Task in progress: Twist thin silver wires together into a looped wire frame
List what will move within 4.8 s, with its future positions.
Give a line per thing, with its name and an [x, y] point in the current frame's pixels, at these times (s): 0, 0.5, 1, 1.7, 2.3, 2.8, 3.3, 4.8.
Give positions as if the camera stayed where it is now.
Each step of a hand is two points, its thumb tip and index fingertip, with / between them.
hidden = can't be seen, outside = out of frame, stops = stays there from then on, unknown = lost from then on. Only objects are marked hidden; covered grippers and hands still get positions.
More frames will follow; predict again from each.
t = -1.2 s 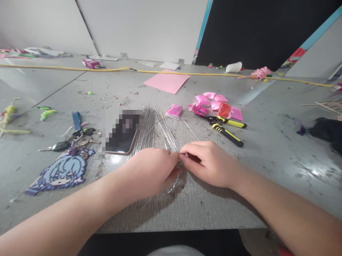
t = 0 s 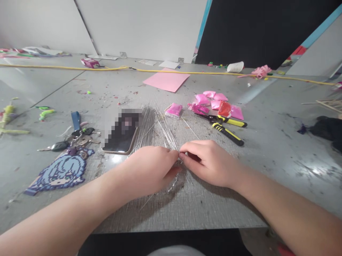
twisted silver wire loop frame: [172, 176] [172, 176] [172, 176] [171, 177] [171, 182] [170, 173] [173, 176] [175, 161]
left hand: [178, 166]/[169, 169] [177, 167]/[167, 169] [177, 167]/[168, 169] [176, 168]/[168, 168] [176, 171]/[168, 170] [177, 155]/[172, 161] [179, 152]/[175, 160] [184, 145]/[177, 159]
right hand: [181, 157]/[183, 161] [181, 158]/[182, 161] [181, 157]/[181, 161] [181, 159]/[181, 161] [181, 163]/[182, 165] [184, 149]/[181, 145] [185, 145]/[180, 143] [196, 139]/[199, 153]

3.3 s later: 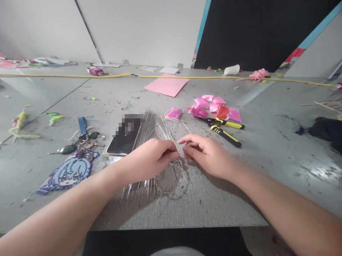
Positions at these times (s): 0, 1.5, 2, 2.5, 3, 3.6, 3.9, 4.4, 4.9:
twisted silver wire loop frame: [173, 176] [174, 162] [175, 162] [174, 159] [175, 157] [174, 155] stops
left hand: [178, 153]/[174, 161] [182, 147]/[176, 160] [182, 148]/[174, 161] [182, 148]/[176, 158] [183, 154]/[178, 161] stops
right hand: [184, 147]/[179, 146] [193, 141]/[196, 154] [185, 154]/[190, 162] [194, 141]/[194, 155] [185, 152]/[191, 160] [179, 161]/[187, 167] [178, 163]/[187, 169] stops

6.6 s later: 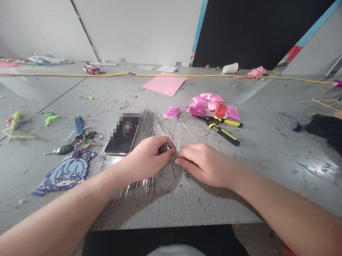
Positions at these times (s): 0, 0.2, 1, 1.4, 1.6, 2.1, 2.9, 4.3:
left hand: [177, 151]/[174, 156] [176, 151]/[173, 155] [175, 153]/[172, 156] [171, 158]/[167, 161] [173, 159]/[170, 161] [175, 155]/[173, 157] [176, 155]/[175, 157] [174, 160]/[175, 162]
right hand: [177, 161]/[185, 167] [177, 161]/[183, 166] [176, 165]/[182, 169] [175, 170]/[179, 172] [175, 170]/[180, 173] [176, 166]/[178, 168] [176, 165]/[180, 168] [175, 174]/[184, 175]

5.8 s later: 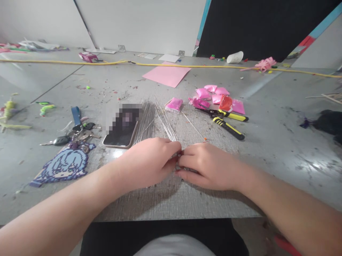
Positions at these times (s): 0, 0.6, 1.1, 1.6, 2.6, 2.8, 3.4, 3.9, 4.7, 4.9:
twisted silver wire loop frame: [178, 159] [178, 160] [178, 161] [177, 161] [176, 153] [176, 151] [176, 151] [178, 149] stops
left hand: [171, 160]/[170, 163] [171, 160]/[169, 162] [172, 160]/[170, 162] [173, 161]/[169, 162] [174, 152]/[174, 156] [174, 152]/[176, 155] [175, 154]/[178, 156] [183, 149]/[182, 154] [188, 148]/[186, 147] [188, 149]/[184, 148]
right hand: [178, 173]/[182, 173] [179, 171]/[184, 172] [179, 172]/[184, 172] [178, 172]/[184, 173] [177, 168]/[184, 166] [181, 167]/[186, 166] [178, 160]/[187, 166] [189, 152]/[196, 164] [196, 134]/[193, 150] [187, 143]/[195, 154]

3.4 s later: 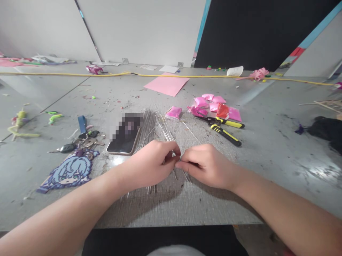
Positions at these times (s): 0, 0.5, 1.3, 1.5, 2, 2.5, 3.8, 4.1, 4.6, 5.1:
left hand: [175, 160]/[178, 162] [182, 156]/[181, 160] [186, 155]/[185, 154] [187, 156]/[183, 155] [189, 164]/[185, 155] [187, 155]/[183, 152] [185, 158]/[179, 159] [182, 162]/[178, 162] [181, 169]/[176, 165] [184, 163]/[178, 160]
right hand: [178, 167]/[187, 172] [187, 159]/[194, 170] [194, 142]/[191, 157] [186, 150]/[193, 160] [190, 150]/[205, 157] [189, 147]/[199, 156] [187, 153]/[200, 164] [186, 156]/[200, 166] [184, 157]/[203, 167] [183, 150]/[197, 160]

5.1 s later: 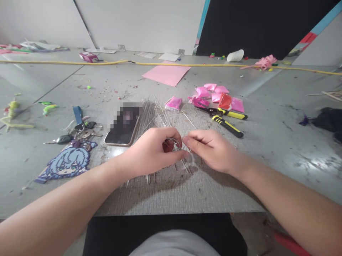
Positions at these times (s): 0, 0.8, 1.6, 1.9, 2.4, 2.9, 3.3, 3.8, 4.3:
twisted silver wire loop frame: [177, 146] [177, 146] [177, 144] [176, 145] [175, 145] [175, 149] [175, 152] [175, 144] [172, 141]
left hand: [184, 154]/[178, 150] [184, 151]/[177, 149] [183, 148]/[177, 147] [178, 149]/[175, 146] [178, 147]/[174, 145] [175, 151]/[170, 151] [174, 155]/[170, 155] [183, 152]/[174, 143] [183, 139]/[180, 141]
right hand: [183, 140]/[197, 151] [181, 141]/[189, 152] [183, 138]/[189, 150] [181, 140]/[190, 151] [183, 143]/[194, 153] [181, 148]/[191, 155] [181, 154]/[188, 160] [184, 141]/[194, 151] [188, 131]/[189, 149]

